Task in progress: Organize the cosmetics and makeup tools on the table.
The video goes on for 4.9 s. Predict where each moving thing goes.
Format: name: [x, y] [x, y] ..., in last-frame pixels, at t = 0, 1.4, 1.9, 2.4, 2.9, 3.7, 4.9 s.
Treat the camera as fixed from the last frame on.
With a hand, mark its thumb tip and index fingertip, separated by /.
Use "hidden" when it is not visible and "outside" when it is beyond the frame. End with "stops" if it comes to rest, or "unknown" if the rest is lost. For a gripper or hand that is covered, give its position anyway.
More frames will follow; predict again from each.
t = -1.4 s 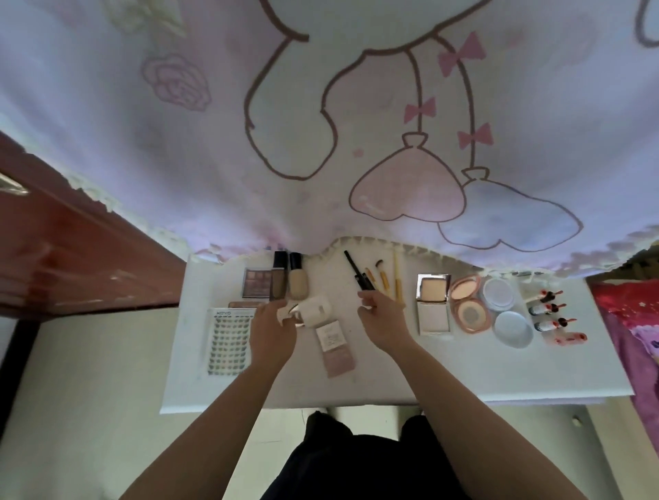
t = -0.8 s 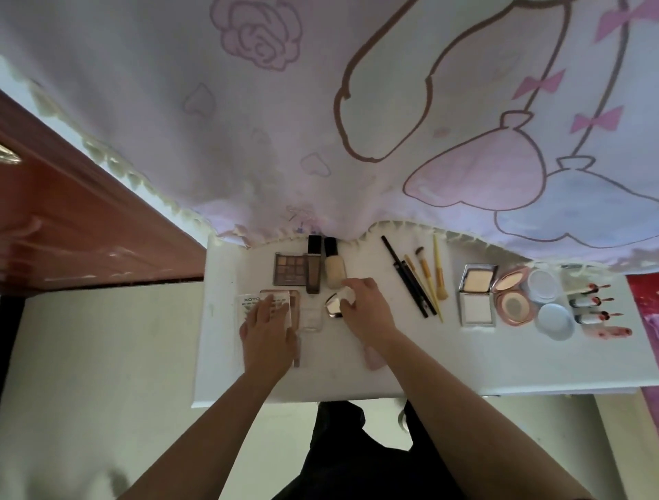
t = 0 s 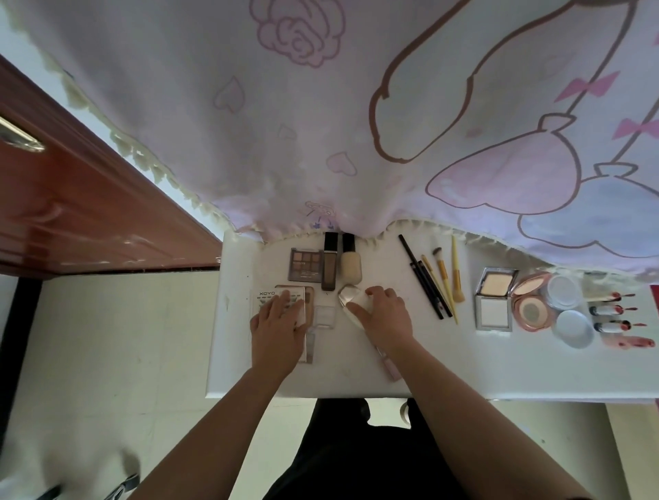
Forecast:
slim black eyeliner pen: [435, 289] [435, 289] [437, 279] [409, 295] [448, 295] [491, 288] [494, 276]
short black eyeliner cap: hidden hidden hidden hidden hidden [494, 305] [542, 308]
slim black eyeliner pen: [425, 289] [425, 289] [428, 279] [399, 316] stops
long black eyebrow pencil: [419, 274] [419, 274] [422, 265] [389, 279] stops
thick yellow brush with pale bristles: [457, 286] [457, 286] [452, 270] [406, 285] [406, 293] stops
yellow brush with dark bristles: [444, 275] [444, 275] [445, 267] [389, 284] [400, 288] stops
clear false eyelash tray: [276, 323] [250, 324] stops
left hand: [304, 327]/[297, 306] [326, 312]/[327, 288] [383, 317]/[388, 290] [367, 325]/[360, 296] [387, 289]/[382, 275] [459, 258]/[463, 262] [453, 277]/[455, 280]
right hand: [353, 300]/[368, 293] [412, 310]/[410, 291] [444, 294]/[447, 277] [404, 302]/[402, 301] [438, 297]/[424, 297] [504, 295]/[478, 310] [545, 306]/[535, 293]

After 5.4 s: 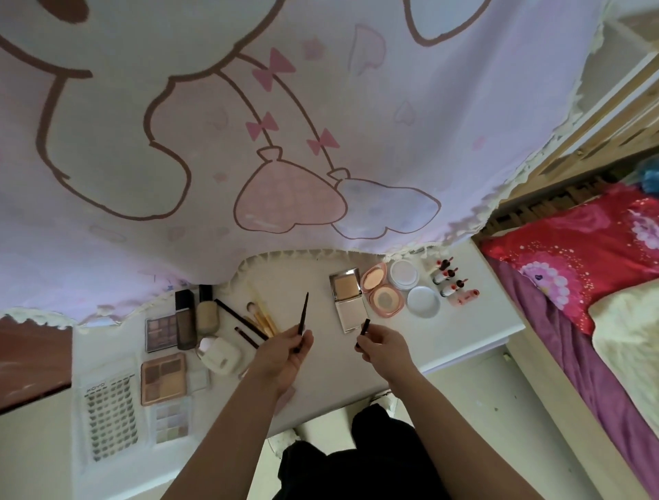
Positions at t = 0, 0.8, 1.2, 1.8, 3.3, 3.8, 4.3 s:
slim black eyeliner pen: [303, 320] [333, 326] [318, 320] [331, 316] stops
short black eyeliner cap: [364, 330] [377, 323] [342, 318] stops
slim black eyeliner pen: [248, 339] [248, 339] [248, 339] [248, 339] [237, 348] [244, 344] [235, 329]
left hand: [302, 338]/[309, 329] [335, 335]/[332, 334] [320, 329]/[316, 328] [294, 333]/[299, 337] [223, 413]/[232, 377] [225, 403]/[232, 379] [213, 303]/[227, 306]
right hand: [361, 342]/[356, 336] [382, 332]/[378, 326] [347, 327]/[346, 320] [342, 320]/[337, 319] [242, 353]/[257, 352] [254, 349]/[261, 347] [254, 333]/[257, 356]

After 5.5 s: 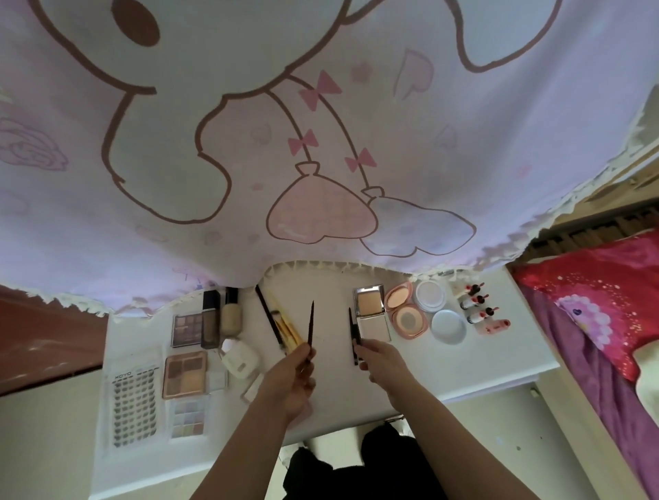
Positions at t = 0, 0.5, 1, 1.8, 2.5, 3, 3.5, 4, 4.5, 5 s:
slim black eyeliner pen: [311, 330] [328, 337] [346, 333] stops
short black eyeliner cap: [357, 335] [343, 337] [351, 342] stops
long black eyebrow pencil: [271, 319] [271, 319] [271, 319] [265, 320] [267, 317] [232, 323] [288, 327] [291, 328] [300, 327] [327, 333]
left hand: [313, 350]/[314, 351] [329, 353]/[326, 344] [317, 339]/[321, 335] [239, 381]/[245, 359] [265, 302]/[276, 308] [235, 308]/[242, 314] [292, 330]/[296, 318] [295, 333]/[298, 322] [302, 335]/[312, 321] [319, 346]/[324, 343]
right hand: [356, 345]/[351, 352] [349, 344]/[352, 352] [363, 347]/[355, 343] [279, 347]/[285, 358] [306, 340]/[299, 359] [354, 355]/[364, 373] [346, 345]/[341, 337] [345, 337]/[341, 330] [336, 356]/[333, 352] [336, 376]/[340, 376]

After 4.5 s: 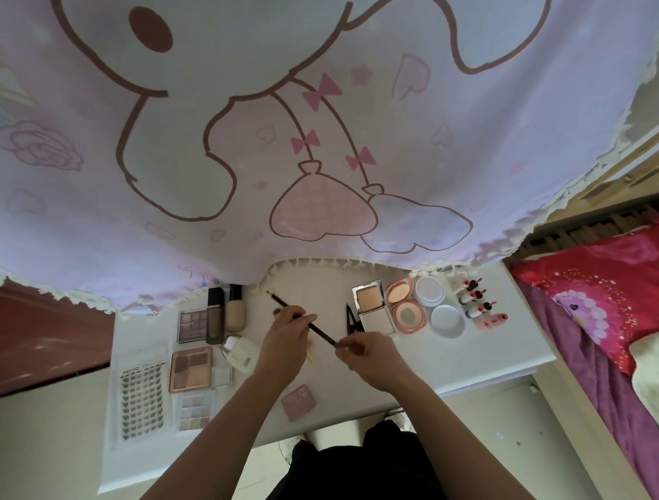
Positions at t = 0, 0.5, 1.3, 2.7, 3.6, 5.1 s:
long black eyebrow pencil: [304, 321] [327, 331] [346, 328] stops
thick yellow brush with pale bristles: [295, 327] [295, 327] [295, 327] [339, 320] [345, 319] [336, 320]
yellow brush with dark bristles: [287, 325] [287, 325] [287, 325] [290, 320] [327, 321] [332, 323]
small thin yellow brush: [287, 326] [287, 326] [287, 326] [280, 322] [277, 325] [331, 332]
left hand: [305, 329]/[314, 316] [322, 341]/[326, 337] [278, 343]/[275, 330] [297, 334]/[289, 339] [286, 339]/[274, 331] [320, 342]/[329, 328]
right hand: [338, 348]/[336, 345] [338, 369]/[342, 369] [330, 339]/[327, 330] [340, 308]/[338, 317] [347, 329]/[344, 322] [349, 356]/[343, 354]

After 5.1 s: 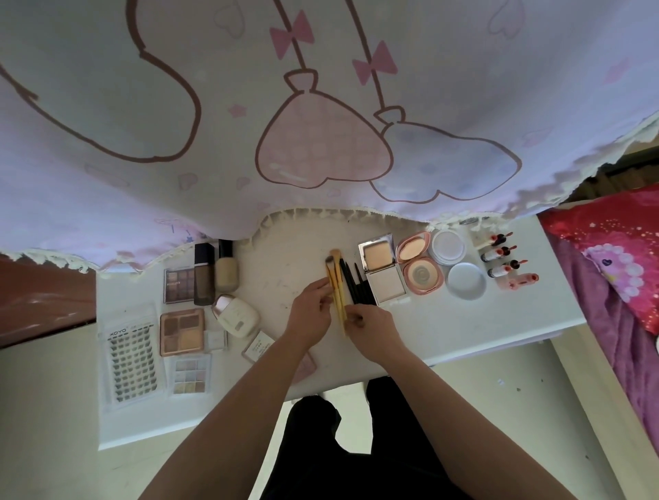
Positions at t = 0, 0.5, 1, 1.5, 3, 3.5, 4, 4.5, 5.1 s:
white oval cosmetic bottle: [237, 315] [237, 315] [237, 315] [234, 318] [293, 333] [267, 328] [296, 279] [307, 226] [302, 226]
shiny pinkish bottle cap: [221, 303] [221, 303] [221, 303] [217, 305] [256, 325] [190, 294] [235, 290] [272, 242] [281, 240]
left hand: [322, 304]/[332, 289] [243, 301]/[247, 278] [186, 367]/[189, 333] [171, 324]/[185, 328] [257, 326]/[265, 324] [185, 298]/[193, 299] [240, 285]/[236, 291] [277, 242]/[269, 251] [233, 297]/[235, 299]
right hand: [353, 320]/[348, 317] [327, 298]/[327, 275] [236, 321]/[252, 294] [226, 324]/[236, 312] [293, 344]/[288, 321] [255, 343]/[263, 318] [287, 290]/[302, 278] [302, 232]/[318, 223] [279, 275]/[289, 260]

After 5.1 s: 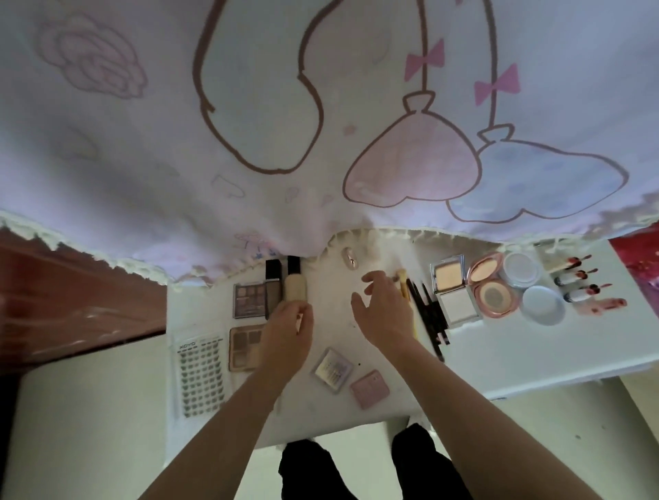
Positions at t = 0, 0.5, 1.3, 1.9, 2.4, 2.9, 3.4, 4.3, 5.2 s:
light beige foundation bottle: [295, 288] [293, 286] [306, 323] [338, 307] [404, 334] [407, 293] [386, 273] [379, 269] [379, 269]
round black foundation cap: [293, 265] [292, 264] [288, 300] [313, 286] [233, 241] [304, 275] [340, 284] [353, 269] [349, 274]
brown rectangular foundation bottle with black cap: [273, 288] [273, 288] [273, 288] [273, 288] [273, 288] [273, 288] [273, 288] [273, 288] [280, 318]
left hand: [308, 312]/[309, 314] [252, 370]/[255, 344] [278, 270]/[278, 300] [312, 260]/[300, 286] [232, 231]/[236, 238] [318, 262]/[310, 273] [345, 289]/[341, 273] [255, 310]/[254, 300] [239, 281]/[257, 295]
right hand: [356, 291]/[364, 277] [281, 295]/[293, 280] [302, 337]/[311, 320] [328, 333]/[343, 319] [392, 362]/[403, 349] [397, 297]/[404, 312] [375, 277]/[387, 282] [331, 288]/[338, 281] [306, 329]/[292, 318]

